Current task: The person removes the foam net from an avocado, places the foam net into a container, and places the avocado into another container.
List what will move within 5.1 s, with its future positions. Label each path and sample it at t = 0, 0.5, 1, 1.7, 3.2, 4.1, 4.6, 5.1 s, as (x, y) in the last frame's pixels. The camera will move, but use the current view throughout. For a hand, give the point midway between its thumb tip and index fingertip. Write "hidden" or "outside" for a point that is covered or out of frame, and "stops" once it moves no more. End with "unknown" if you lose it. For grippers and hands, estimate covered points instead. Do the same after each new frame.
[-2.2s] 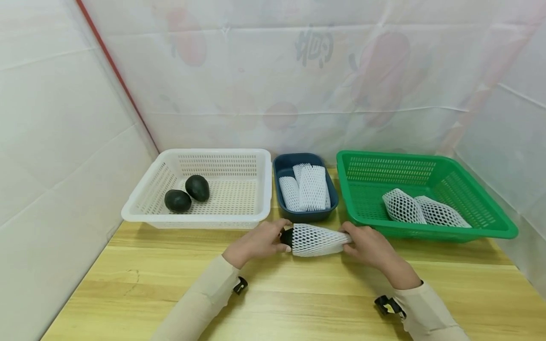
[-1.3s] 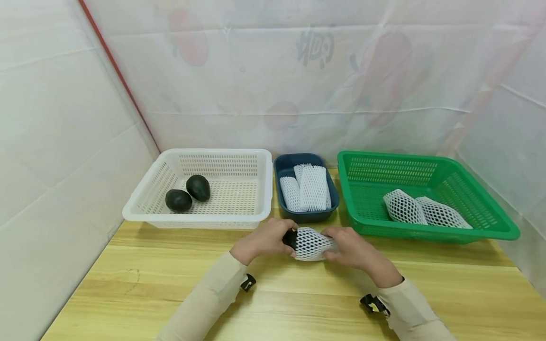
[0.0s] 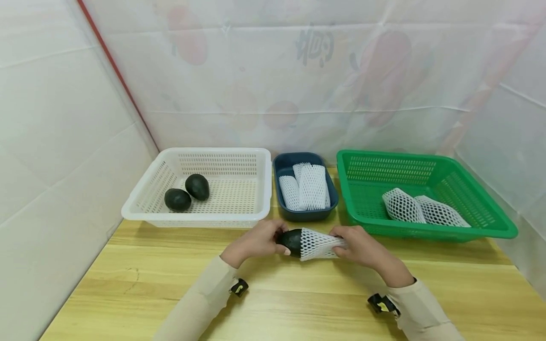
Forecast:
dark green avocado: (296, 242) (294, 242) (298, 241) (290, 244) (268, 246) (253, 245) (249, 242) (247, 233)
white foam net: (322, 244) (319, 244) (314, 245) (324, 246) (321, 215) (301, 186) (294, 182) (292, 177)
left hand: (292, 247) (295, 243) (303, 245) (296, 248) (273, 251) (258, 248) (254, 246) (252, 236)
right hand: (337, 248) (331, 244) (319, 246) (330, 244) (324, 201) (313, 178) (307, 179) (305, 191)

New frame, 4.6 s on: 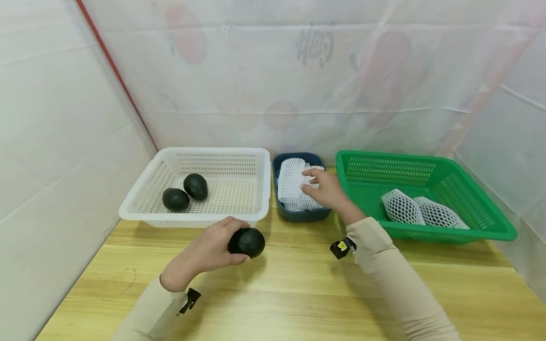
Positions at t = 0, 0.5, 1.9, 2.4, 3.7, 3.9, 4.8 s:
dark green avocado: (247, 242) (245, 234) (226, 200) (217, 201) (208, 195) stops
left hand: (251, 246) (250, 237) (227, 203) (220, 199) (251, 210) (255, 212) (281, 220)
right hand: (306, 180) (304, 192) (271, 209) (264, 213) (289, 212) (297, 212) (325, 208)

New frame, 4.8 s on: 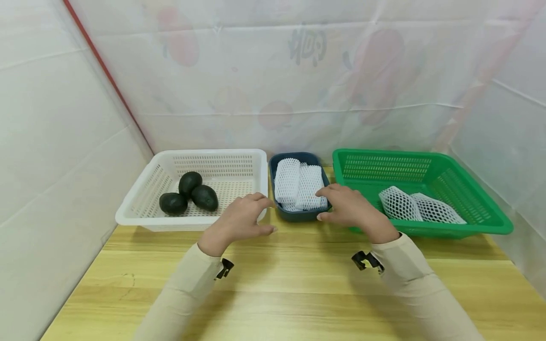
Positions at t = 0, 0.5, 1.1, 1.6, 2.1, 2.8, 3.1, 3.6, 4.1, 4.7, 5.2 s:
dark green avocado: (401, 206) (401, 206) (401, 206) (400, 205) (399, 205) (399, 203) (399, 203) (398, 204) (400, 191) (396, 190) (389, 190)
white foam net: (400, 205) (400, 205) (400, 205) (394, 203) (389, 202) (393, 201) (393, 201) (392, 203) (394, 189) (390, 187) (383, 187)
left hand: (279, 220) (290, 221) (302, 225) (309, 228) (316, 232) (325, 238) (328, 243) (323, 250) (325, 241) (318, 241) (311, 240)
right hand: (322, 208) (336, 203) (353, 198) (366, 198) (383, 200) (399, 197) (401, 199) (399, 202) (400, 190) (398, 187) (390, 187)

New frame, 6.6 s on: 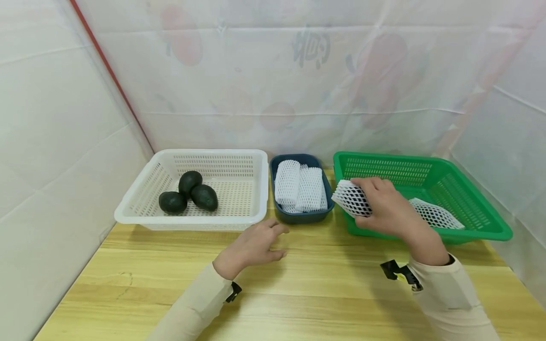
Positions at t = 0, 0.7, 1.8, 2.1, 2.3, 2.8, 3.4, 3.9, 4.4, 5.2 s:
dark green avocado: (358, 201) (340, 210) (322, 225) (317, 230) (314, 232) (307, 235) stops
white foam net: (353, 200) (335, 208) (317, 224) (312, 229) (309, 231) (303, 234) (304, 235) (305, 235) (308, 236) (310, 236)
left hand: (291, 246) (284, 249) (269, 250) (265, 250) (261, 250) (254, 250) (255, 250) (258, 249) (270, 250) (288, 242)
right hand: (361, 199) (341, 210) (320, 227) (315, 232) (312, 233) (305, 236) (306, 233) (310, 231) (319, 232) (328, 238)

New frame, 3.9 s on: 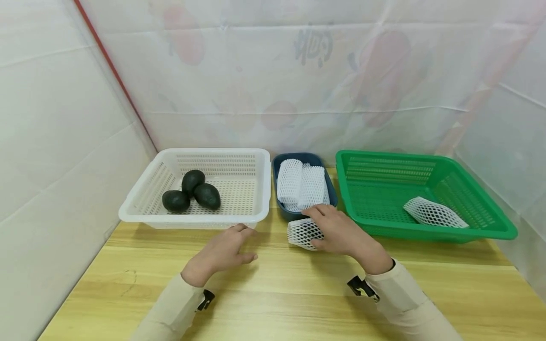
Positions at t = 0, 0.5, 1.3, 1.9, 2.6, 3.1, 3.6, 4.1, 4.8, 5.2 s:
left hand: (260, 248) (271, 248) (290, 240) (296, 236) (299, 233) (305, 240) (304, 240) (301, 239) (295, 237) (296, 236)
right hand: (312, 230) (321, 231) (330, 237) (336, 239) (333, 240) (332, 240) (333, 240) (339, 239) stops

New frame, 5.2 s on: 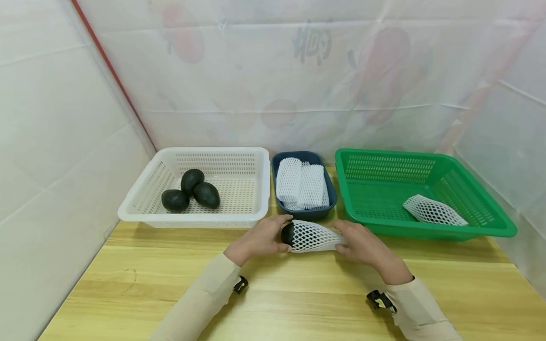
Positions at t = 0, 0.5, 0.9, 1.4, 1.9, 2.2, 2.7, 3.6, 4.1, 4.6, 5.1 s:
dark green avocado: (300, 235) (301, 236) (301, 236) (298, 237) (293, 237) (293, 237) (296, 237) (285, 241) (284, 243) (284, 244) (280, 231)
white foam net: (316, 237) (313, 238) (312, 238) (311, 239) (313, 238) (312, 239) (307, 240) (320, 243) (320, 240) (322, 226) (325, 205)
left hand: (295, 235) (298, 238) (298, 238) (295, 239) (291, 241) (293, 239) (300, 240) (290, 243) (288, 246) (290, 247) (285, 232)
right hand: (337, 239) (323, 240) (322, 240) (324, 241) (327, 240) (323, 241) (313, 241) (329, 240) (329, 239) (329, 219) (333, 195)

